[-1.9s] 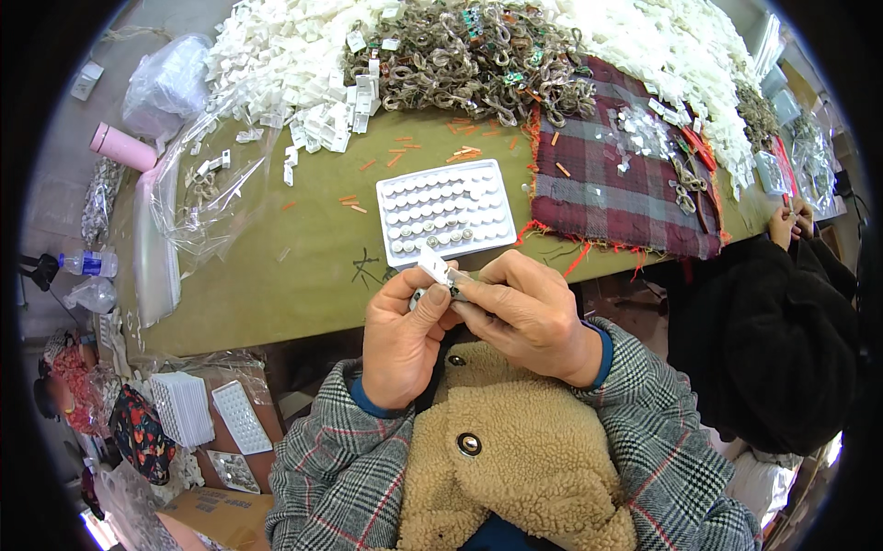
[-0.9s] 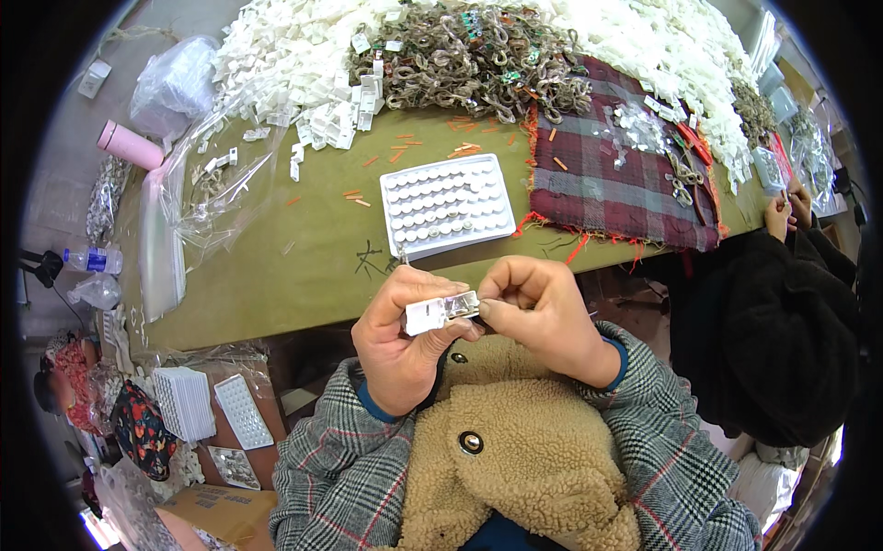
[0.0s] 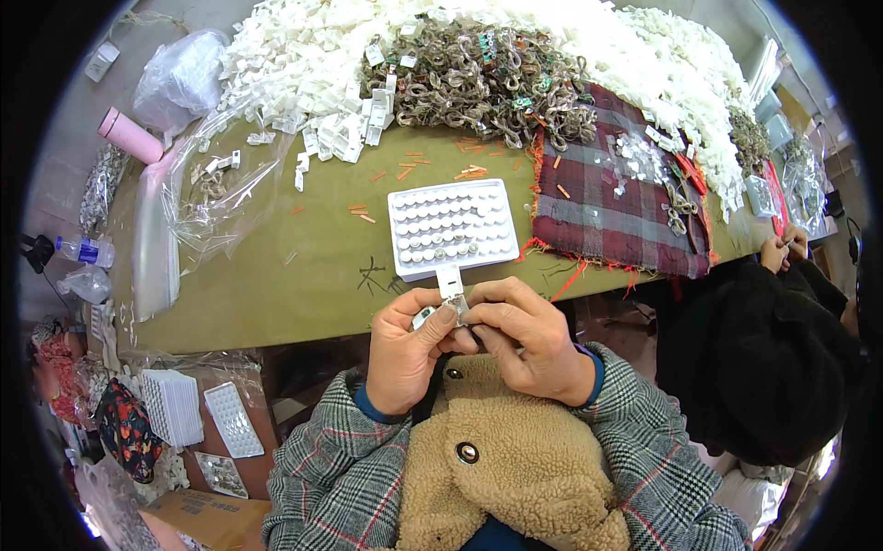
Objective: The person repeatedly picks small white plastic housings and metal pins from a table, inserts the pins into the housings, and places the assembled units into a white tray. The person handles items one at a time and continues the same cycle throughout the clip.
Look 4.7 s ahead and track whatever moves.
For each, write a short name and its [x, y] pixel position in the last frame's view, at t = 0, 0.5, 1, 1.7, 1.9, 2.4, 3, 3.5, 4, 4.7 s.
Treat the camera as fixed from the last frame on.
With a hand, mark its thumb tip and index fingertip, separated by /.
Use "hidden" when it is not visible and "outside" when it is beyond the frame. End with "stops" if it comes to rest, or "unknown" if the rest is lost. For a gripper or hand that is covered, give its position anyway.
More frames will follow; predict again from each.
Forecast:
left hand: [448, 311]/[458, 297] [441, 300]/[452, 298] [432, 291]/[448, 283] [436, 313]/[453, 299] [433, 312]/[451, 301] [446, 305]/[455, 300] [438, 301]/[455, 288] [442, 316]/[450, 303] [437, 295]/[452, 279] [434, 306]/[450, 285]
right hand: [480, 328]/[474, 313] [482, 256]/[480, 239] [500, 223]/[484, 203] [476, 318]/[459, 301] [465, 314]/[456, 296] [506, 214]/[503, 195] [468, 306]/[463, 291] [478, 294]/[464, 282] [496, 219]/[484, 199] [486, 204]/[488, 194]

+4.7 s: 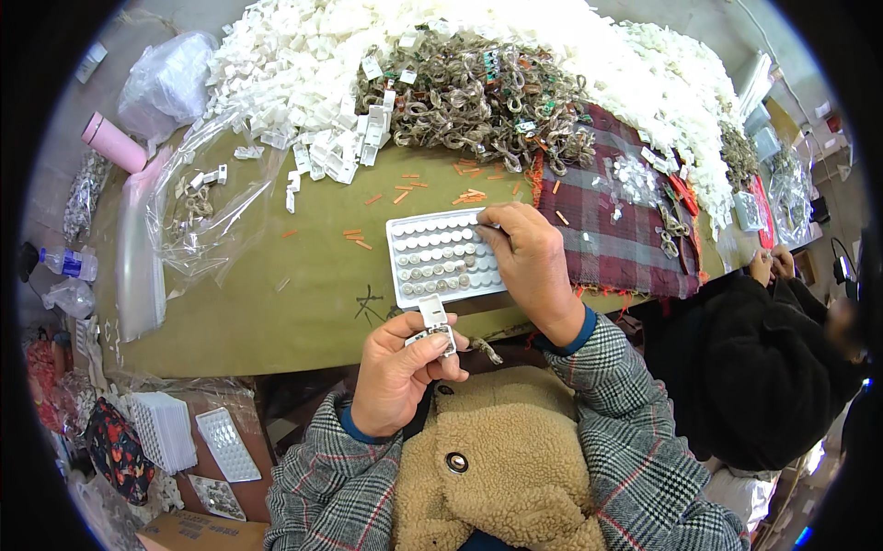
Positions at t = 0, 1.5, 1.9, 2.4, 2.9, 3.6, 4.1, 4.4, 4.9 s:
white hinged plastic housing: [437, 322] [446, 332] [454, 357] [484, 355] [509, 355] [477, 361] [477, 361] [489, 360] [487, 358]
left hand: [436, 337]/[450, 315] [448, 353]/[458, 335] [435, 343]/[460, 339] [468, 338]/[481, 345] [502, 345]/[512, 339] [454, 357]/[473, 341] [457, 355]/[476, 339] [469, 354]/[487, 337] [471, 350]/[486, 336]
right hand: [486, 231]/[488, 221] [491, 326]/[478, 307] [464, 372]/[457, 346] [498, 379]/[507, 361] [577, 241]/[579, 231] [497, 356]/[500, 347] [497, 360]/[500, 351] [505, 351]/[505, 341] [508, 355]/[517, 347]

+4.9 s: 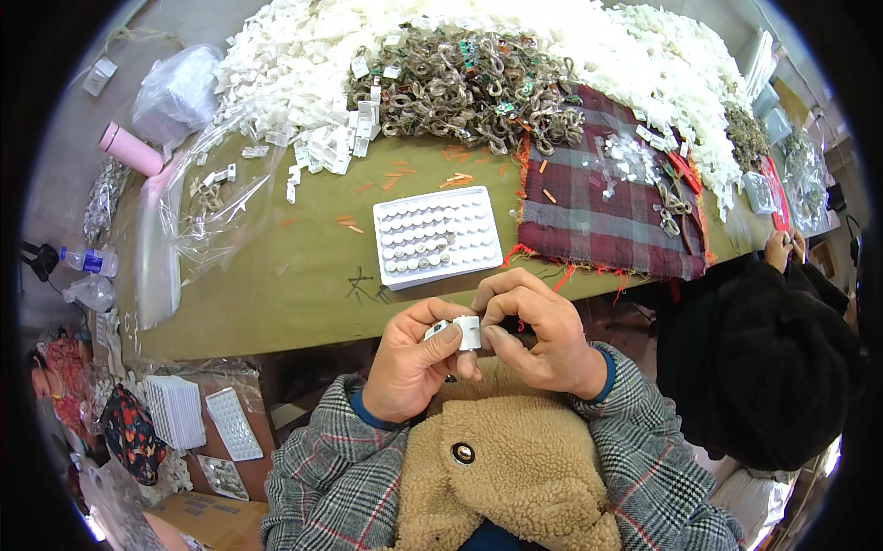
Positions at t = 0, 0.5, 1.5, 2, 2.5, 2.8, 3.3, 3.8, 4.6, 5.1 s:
white hinged plastic housing: [468, 333] [462, 326] [352, 283] [342, 301] [342, 305] [342, 303] [345, 307] [344, 327] [409, 342] [388, 334]
white hinged plastic housing: hidden hidden [350, 185] [336, 264] [339, 266] [340, 262] [343, 264] [335, 279] [409, 306] [404, 313]
coiled wire with circuit board: hidden hidden hidden hidden hidden hidden hidden [365, 91] [428, 317] [422, 319]
left hand: [450, 324]/[468, 312] [448, 322]/[461, 310] [334, 251]/[358, 239] [333, 274]/[352, 261] [335, 273]/[350, 262] [334, 272]/[352, 259] [338, 275]/[354, 261] [333, 293]/[349, 276] [409, 317]/[419, 303] [427, 333]/[420, 315]
right hand: [488, 330]/[494, 321] [484, 328]/[482, 316] [374, 199]/[360, 195] [378, 189]/[353, 182] [373, 169]/[366, 159] [393, 81]/[381, 87] [386, 148]/[391, 151] [368, 96]/[378, 84] [434, 319]/[433, 312] [449, 335]/[427, 316]

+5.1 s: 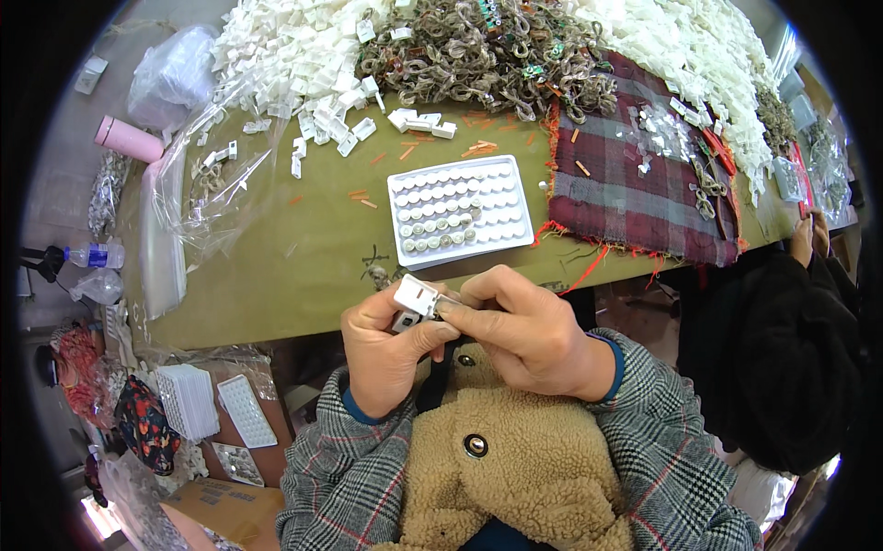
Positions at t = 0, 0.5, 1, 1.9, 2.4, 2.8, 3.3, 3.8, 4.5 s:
white hinged plastic housing: [406, 321] [415, 333] [426, 345] [425, 327] [425, 321] [436, 341] [432, 348] [420, 302] [439, 346]
white hinged plastic housing: [424, 299] [415, 324] [434, 289] [442, 279] [439, 269] [451, 284] [446, 282] [450, 285] [449, 292]
coiled wire with circuit board: [444, 306] [439, 316] [448, 307] [452, 296] [448, 287] [455, 290] [462, 293] [469, 297] hidden
left hand: [449, 321]/[441, 300] [447, 333]/[420, 312] [420, 302]/[451, 278] [435, 298]/[445, 286] [429, 288]/[443, 272] [436, 304]/[453, 284] [436, 308]/[453, 295] [447, 296]/[459, 281] [445, 314]/[459, 300]
right hand: [474, 323]/[450, 304] [466, 323]/[470, 312] [477, 310]/[475, 296] [491, 245]/[482, 228] [512, 222]/[489, 204] [467, 305]/[457, 292] [465, 334]/[438, 302] [492, 231]/[484, 212] [466, 320]/[458, 303]

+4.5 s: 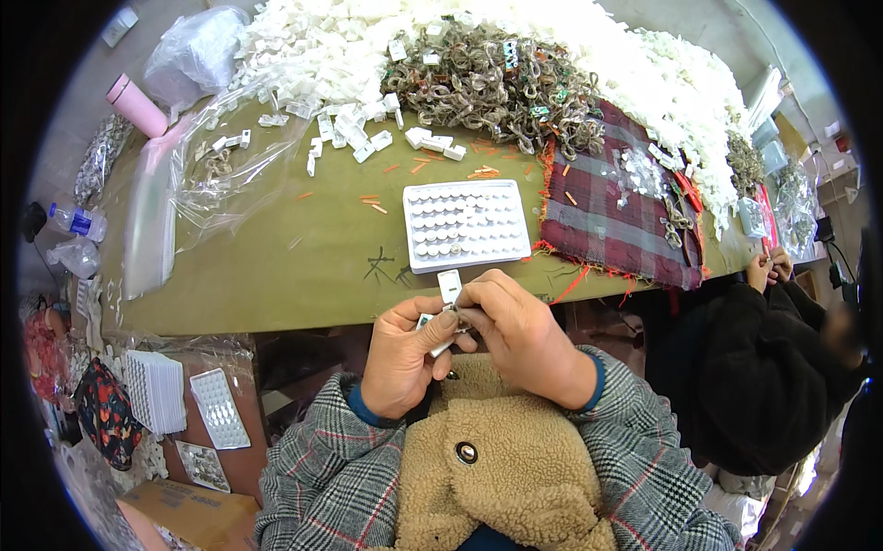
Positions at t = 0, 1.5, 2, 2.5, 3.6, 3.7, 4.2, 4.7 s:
white hinged plastic housing: [437, 344] hidden hidden [479, 341] [445, 348] [442, 348] [400, 326] [363, 301]
white hinged plastic housing: [451, 295] [460, 326] [500, 319] [504, 322] [478, 319] [474, 316] [426, 292] [374, 259]
left hand: [447, 314]/[458, 304] [445, 305]/[473, 317] [492, 305]/[500, 306] [494, 307]/[506, 307] [465, 313]/[479, 302] [462, 313]/[474, 302] [414, 288]/[427, 280] [355, 252]/[381, 237]
right hand: [467, 319]/[463, 301] [480, 352]/[486, 330] [611, 244]/[613, 237] [594, 224]/[600, 223] [500, 318]/[498, 310] [497, 314]/[498, 311] [447, 287]/[446, 283] [470, 162]/[471, 147]

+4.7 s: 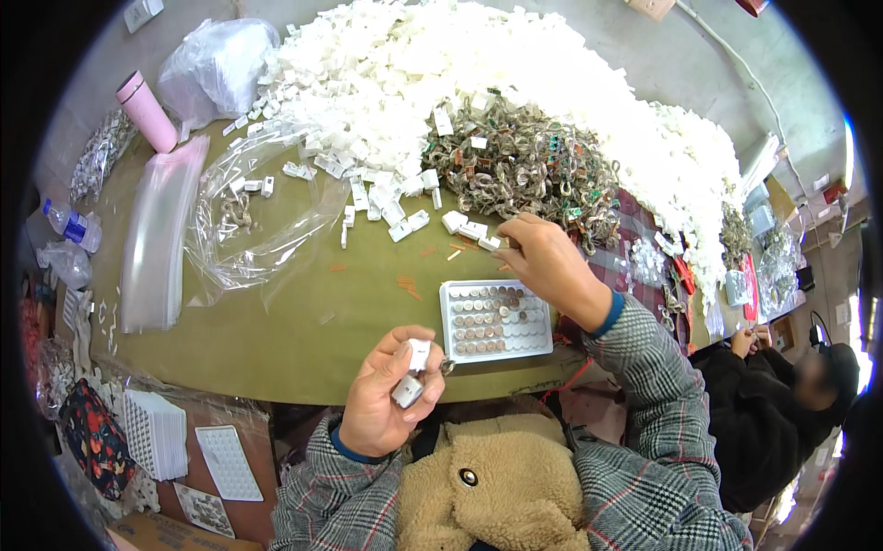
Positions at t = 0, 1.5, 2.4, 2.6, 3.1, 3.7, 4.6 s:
white hinged plastic housing: [407, 393] [381, 363] [407, 406] [406, 404] [409, 409] hidden hidden
white hinged plastic housing: [490, 244] [390, 301] [422, 346] [418, 344] [423, 349] [466, 350] [537, 269]
coiled wire with circuit board: hidden [463, 159] [591, 84] [559, 103] [619, 106] [547, 396] hidden
left hand: [401, 346]/[424, 332] [378, 311]/[400, 302] [408, 359]/[423, 350] [409, 361]/[423, 350] [415, 366]/[428, 351] [476, 373]/[471, 350] [560, 284]/[555, 263]
right hand: [502, 252]/[503, 236] [471, 157]/[480, 154] [605, 84]/[596, 76] [580, 97]/[572, 92] [628, 99]/[620, 93] [555, 313]/[528, 300] [577, 303]/[577, 294]

